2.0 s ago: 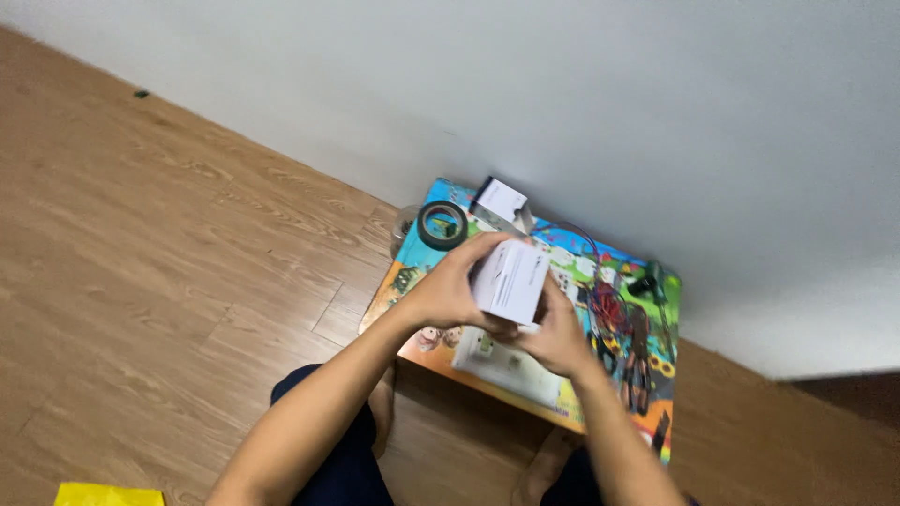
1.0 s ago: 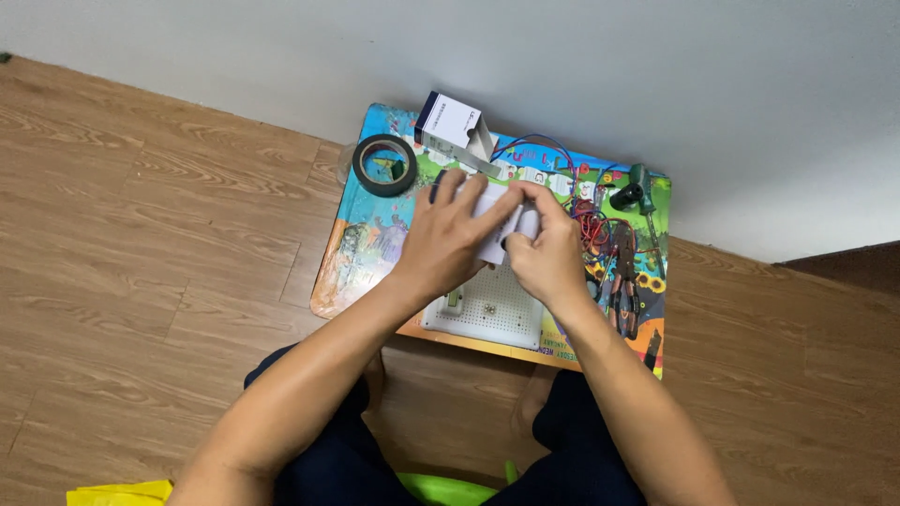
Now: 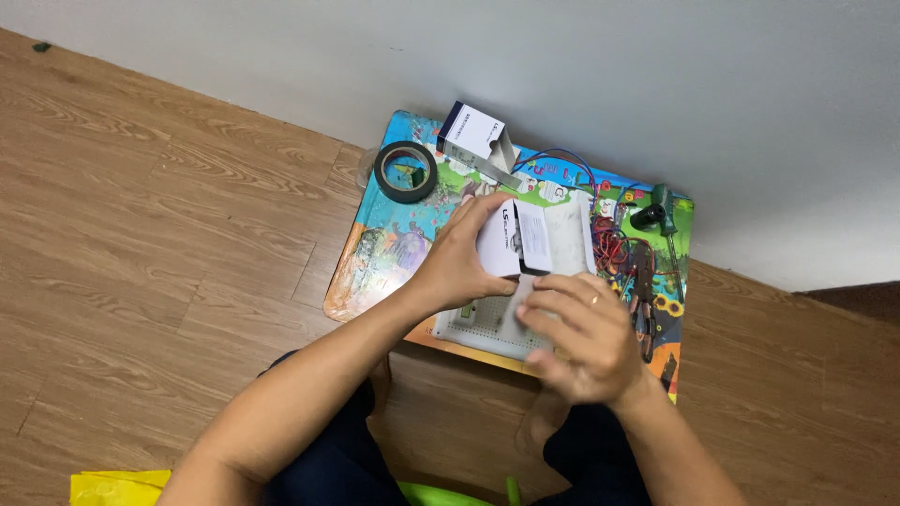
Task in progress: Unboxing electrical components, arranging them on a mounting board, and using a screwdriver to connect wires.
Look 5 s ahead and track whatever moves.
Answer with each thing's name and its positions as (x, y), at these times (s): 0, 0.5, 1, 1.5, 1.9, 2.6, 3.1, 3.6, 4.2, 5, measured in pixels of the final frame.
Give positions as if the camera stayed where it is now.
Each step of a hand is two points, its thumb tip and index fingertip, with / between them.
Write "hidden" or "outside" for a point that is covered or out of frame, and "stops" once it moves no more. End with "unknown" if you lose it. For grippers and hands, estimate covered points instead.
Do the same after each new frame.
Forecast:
white and navy LS cardboard box: (512, 239) (522, 270) (527, 282) (522, 277) (476, 200) (466, 117) (479, 108) (474, 114) stops
grey and white overload relay: hidden (538, 277) (546, 291) (555, 286) (623, 259) (676, 247) (663, 252) (623, 279) (559, 294) (562, 309)
left hand: (517, 291)/(513, 197) (508, 309)/(541, 224) (511, 324)/(555, 222) (512, 322)/(554, 233) (476, 249)/(466, 145) (448, 141)/(460, 100) (469, 116)/(487, 90) (567, 345)/(600, 213) (543, 306)/(553, 255) (543, 321)/(563, 271)
right hand: (526, 360)/(520, 322) (567, 295)/(573, 236) (534, 302)/(552, 274) (540, 303)/(557, 264) (641, 294)/(668, 229) (699, 276)/(712, 239) (686, 279)/(698, 243) (624, 304)/(665, 261) (553, 322)/(606, 258) (552, 341)/(585, 264)

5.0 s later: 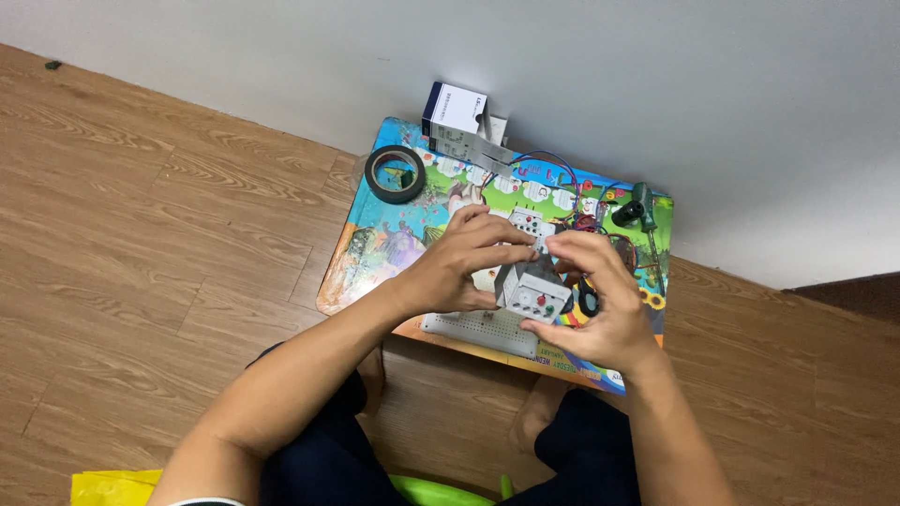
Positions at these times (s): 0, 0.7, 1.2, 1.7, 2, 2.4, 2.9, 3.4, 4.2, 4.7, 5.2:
grey and white overload relay: (533, 290) (545, 271) (588, 228) (559, 235) stops
left hand: (519, 303)/(536, 256) (523, 317)/(533, 256) (543, 264)/(554, 181) (520, 261)/(538, 194) (530, 258)/(544, 206) (531, 249)/(543, 212) (530, 247)/(542, 212) (528, 258)/(548, 203) (520, 250)/(536, 202) (521, 250)/(513, 221) (521, 250)/(511, 225)
right hand: (523, 317)/(549, 244) (544, 309)/(559, 233) (571, 255)/(610, 190) (550, 266)/(560, 212) (549, 261)/(556, 210) (545, 264)/(555, 215) (544, 264)/(553, 216) (543, 267)/(556, 202) (546, 254)/(559, 206) stops

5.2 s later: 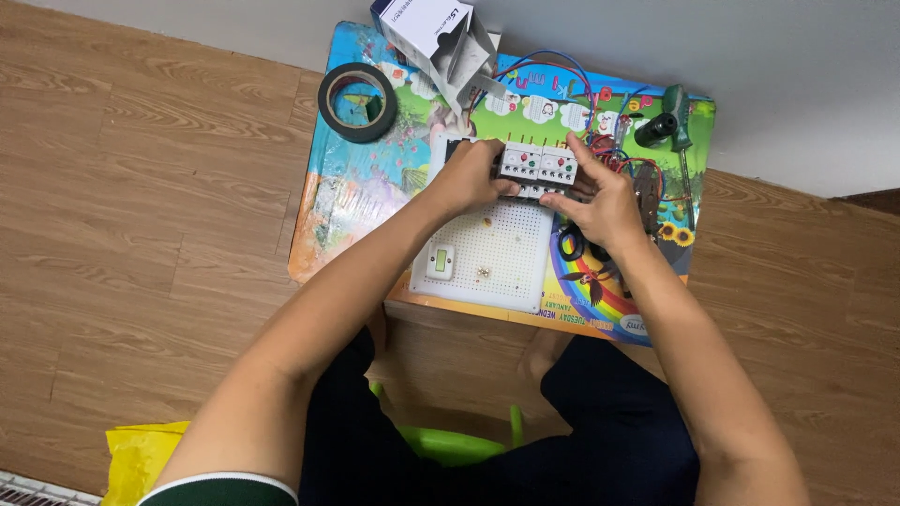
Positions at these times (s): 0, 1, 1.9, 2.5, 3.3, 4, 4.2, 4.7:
white and navy LS cardboard box: (423, 27) (423, 27) (423, 27) (423, 27) (423, 27) (423, 27) (418, 19) (397, 39)
black cylindrical component with wires: (655, 129) (655, 129) (655, 129) (655, 129) (567, 109) stops
left hand: (516, 191)/(504, 158) (443, 170)/(415, 131) (411, 135)/(394, 170) (438, 139)/(431, 133) (411, 138)/(420, 130) (422, 159)/(424, 152) (420, 115)/(430, 98) (423, 163)/(440, 136)
right hand: (541, 198)/(572, 128) (479, 286)/(487, 253) (680, 232)/(674, 245) (655, 148)/(686, 118) (579, 127)/(590, 87) (668, 202)/(663, 204) (639, 199)/(646, 203) (621, 181)/(650, 180)

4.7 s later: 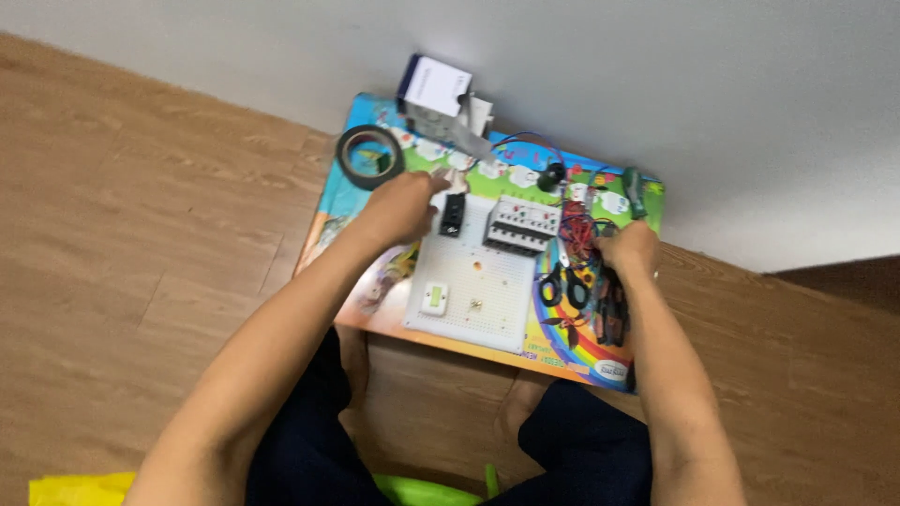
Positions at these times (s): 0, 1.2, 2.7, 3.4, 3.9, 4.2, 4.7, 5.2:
small red-handled screwdriver: hidden (481, 210) (467, 208) (456, 214) (457, 218) (450, 218) stops
left hand: (431, 210)/(447, 189) (444, 243)/(461, 197) (445, 243)/(463, 197) (452, 241)/(471, 200) (445, 244)/(462, 196) stops
right hand: (596, 242)/(620, 243) (480, 216)/(495, 195) (466, 208)/(459, 171) (454, 208)/(443, 174) (454, 214)/(448, 192) (454, 213)/(447, 188) (454, 214)/(448, 192) (451, 216)/(437, 190)

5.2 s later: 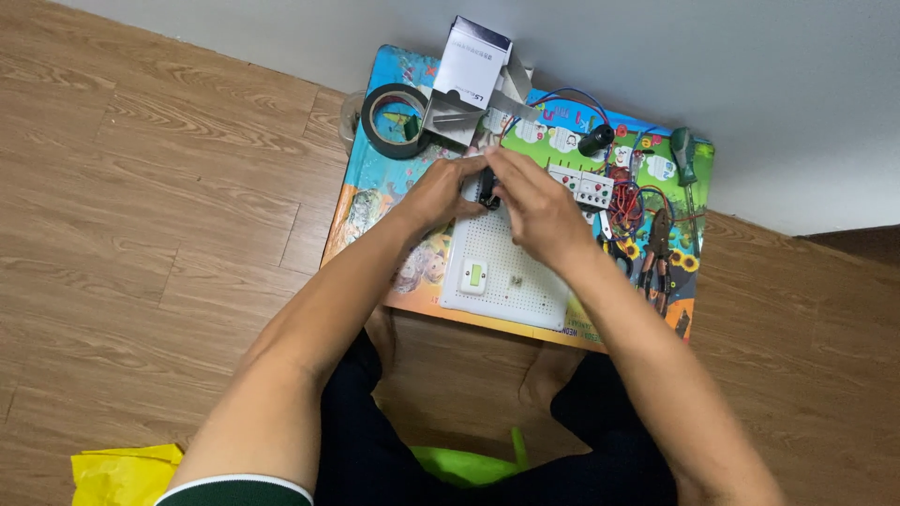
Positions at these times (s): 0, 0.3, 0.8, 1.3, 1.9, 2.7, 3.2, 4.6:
right hand: (496, 185)/(481, 156) (499, 182)/(500, 167) (508, 189)/(514, 199) (511, 184)/(522, 191) (514, 200)/(514, 187) (508, 191)/(508, 195) (512, 188)/(514, 197) (511, 196)/(511, 206)

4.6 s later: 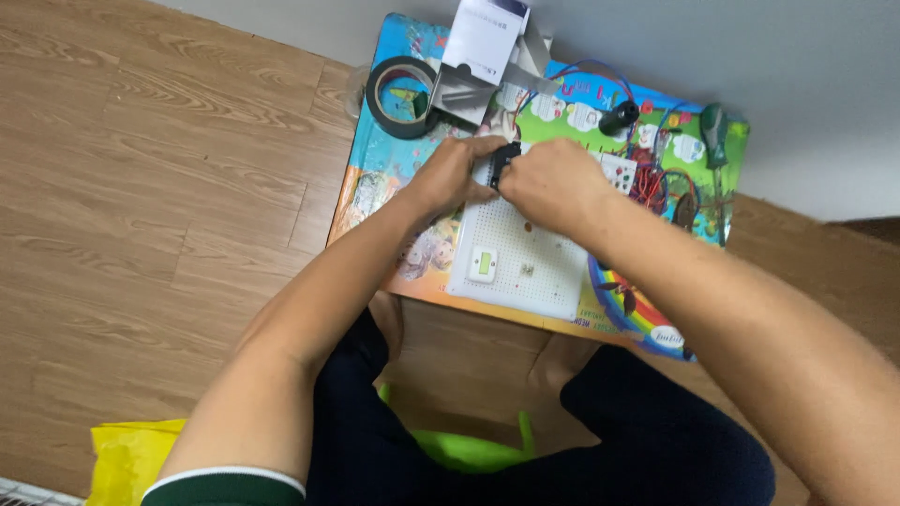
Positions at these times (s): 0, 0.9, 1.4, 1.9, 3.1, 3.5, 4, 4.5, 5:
right hand: (525, 181)/(526, 192) (536, 180)/(527, 188) (537, 179)/(532, 191) (535, 181)/(534, 189) (526, 176)/(536, 172) (523, 182)/(514, 178) (523, 179)/(529, 189) (527, 178)/(530, 187) (527, 178)/(521, 175)

